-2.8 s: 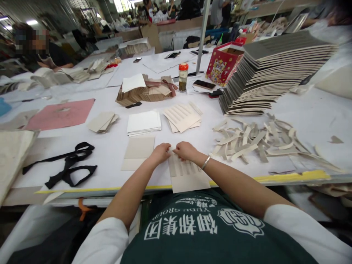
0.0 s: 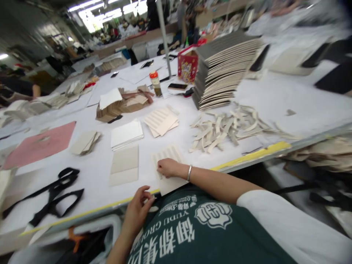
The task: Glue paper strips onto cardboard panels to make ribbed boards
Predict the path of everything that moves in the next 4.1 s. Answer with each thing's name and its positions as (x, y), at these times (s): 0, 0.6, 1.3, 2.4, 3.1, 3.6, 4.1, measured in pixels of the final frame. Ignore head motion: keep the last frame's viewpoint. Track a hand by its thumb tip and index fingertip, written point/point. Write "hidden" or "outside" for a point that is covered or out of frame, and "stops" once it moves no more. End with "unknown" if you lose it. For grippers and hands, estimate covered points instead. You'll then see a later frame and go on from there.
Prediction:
ribbed cream cardboard panel: (171, 169) (173, 172) (162, 147) (166, 120) stops
ribbed cream cardboard panel: (125, 166) (125, 166) (125, 166) (125, 170) (167, 165) stops
left hand: (154, 196)/(151, 187) (187, 137)/(188, 129) (152, 146)/(152, 142) (138, 184)/(129, 172) (173, 165)/(170, 154) (178, 162)/(175, 150) (178, 165)/(174, 145)
right hand: (159, 172)/(160, 172) (219, 128)/(218, 126) (181, 148)/(178, 142) (132, 165)/(134, 168) (179, 152)/(179, 150) (176, 144)/(176, 144) (177, 147)/(176, 147)

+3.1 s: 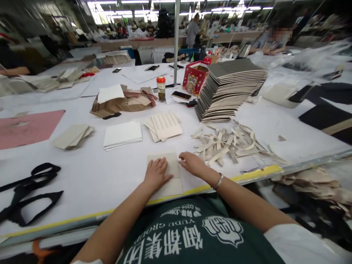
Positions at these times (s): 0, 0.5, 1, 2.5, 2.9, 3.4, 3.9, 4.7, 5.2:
ribbed cream cardboard panel: (166, 175) (167, 168) (169, 170) (167, 165) (167, 163) (166, 169) (164, 173) (165, 175) (167, 173)
left hand: (172, 175)/(169, 163) (178, 173)/(175, 159) (178, 175)/(175, 154) (170, 153)/(174, 148) (170, 154)/(174, 147) (170, 173)/(169, 162) (169, 176)/(170, 157) (169, 174)/(169, 152) (167, 170)/(168, 151)
right hand: (180, 162)/(180, 160) (177, 153)/(176, 152) (179, 156)/(177, 156) (174, 156)/(175, 158) (175, 156)/(174, 158) (173, 154)/(171, 151) (174, 165)/(173, 165) (174, 163)/(171, 158) (171, 161)/(168, 157)

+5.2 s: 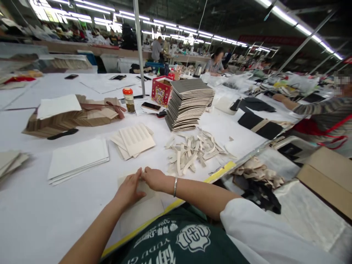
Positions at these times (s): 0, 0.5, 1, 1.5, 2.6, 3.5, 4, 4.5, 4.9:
narrow paper strip: (143, 176) (148, 192) (170, 176) hidden hidden hidden hidden hidden hidden
left hand: (141, 194)/(141, 171) (144, 200)/(148, 180) (140, 194)/(142, 176) (138, 177)/(142, 168) (139, 199)/(138, 187) (142, 201)/(138, 185) (138, 203)/(138, 185) (140, 200)/(138, 181) (140, 201)/(138, 184)
right hand: (145, 182)/(142, 178) (152, 210)/(148, 207) (173, 177)/(171, 176) (145, 175)/(146, 180) (141, 175)/(139, 171) (138, 178)/(138, 179) (142, 178)/(140, 179) (139, 177)/(140, 177) (139, 178)/(140, 179)

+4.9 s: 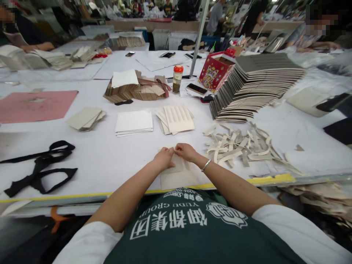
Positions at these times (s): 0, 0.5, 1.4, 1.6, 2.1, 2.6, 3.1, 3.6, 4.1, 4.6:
narrow paper strip: (175, 150) (178, 162) hidden hidden hidden hidden hidden hidden hidden hidden
narrow paper strip: hidden hidden hidden hidden hidden hidden hidden (168, 151) (172, 163) (186, 180)
left hand: (173, 167)/(174, 154) (174, 168)/(177, 153) (167, 152)/(171, 146) (168, 150)/(172, 143) (170, 148)/(172, 140) (170, 149)/(173, 140) (168, 165)/(169, 154) (168, 163)/(169, 151) (168, 170)/(172, 153) (167, 170)/(173, 154)
right hand: (175, 149)/(176, 150) (183, 176)/(182, 177) (175, 147)/(176, 152) (173, 148)/(175, 152) (175, 148)/(177, 152) (176, 149)/(176, 152) (173, 148)/(171, 144) (170, 151)/(169, 151) (177, 178)/(175, 178) (198, 178)/(195, 177)

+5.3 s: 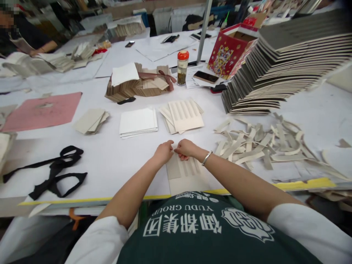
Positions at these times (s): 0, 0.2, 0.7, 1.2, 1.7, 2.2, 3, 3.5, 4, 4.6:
narrow paper strip: hidden hidden hidden hidden hidden (171, 163) (169, 166) (175, 175) (216, 177) hidden
left hand: (170, 153)/(174, 144) (171, 153)/(175, 144) (170, 168)/(169, 161) (172, 173)/(170, 157) (171, 175)/(171, 155) (171, 175)/(171, 157) (170, 174)/(168, 156) (171, 174)/(170, 157) (170, 176)/(170, 157) (175, 173)/(175, 173)
right hand: (175, 152)/(177, 156) (174, 153)/(177, 157) (177, 153)/(178, 156) (174, 155)/(173, 154) (180, 197)/(179, 198) (177, 169)/(174, 166) (176, 178)/(172, 177) (181, 187)/(177, 187) (220, 178)/(217, 173) (181, 172)/(180, 170)

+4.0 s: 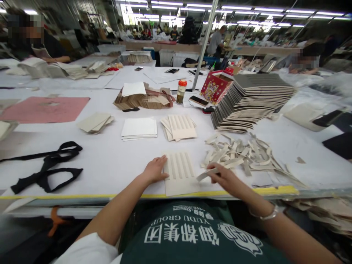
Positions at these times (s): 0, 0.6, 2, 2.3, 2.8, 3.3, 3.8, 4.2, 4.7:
ribbed cream cardboard panel: (180, 173) (179, 170) (181, 172) (179, 172) (180, 174) (182, 171) (182, 157) (182, 157) hidden
pile of paper strips: (242, 155) (242, 155) (242, 155) (242, 155) (242, 155) (242, 155) (242, 155) (237, 147) (241, 140)
narrow paper strip: hidden hidden hidden (164, 153) (166, 153) (147, 196) hidden hidden hidden
left hand: (166, 175)/(167, 159) (171, 172)/(171, 173) (179, 156)/(184, 153) (160, 154)/(164, 149) (165, 154)/(167, 149) (148, 217)/(149, 214) (206, 166)/(197, 147) (222, 158)/(218, 139) (249, 148)/(241, 134)
right hand: (210, 173)/(207, 171) (177, 171)/(176, 171) (178, 160)/(179, 162) (170, 155)/(172, 162) (166, 154)/(169, 158) (167, 156)/(169, 159) (230, 155)/(225, 159) (301, 156)/(294, 154) (254, 140)/(257, 138)

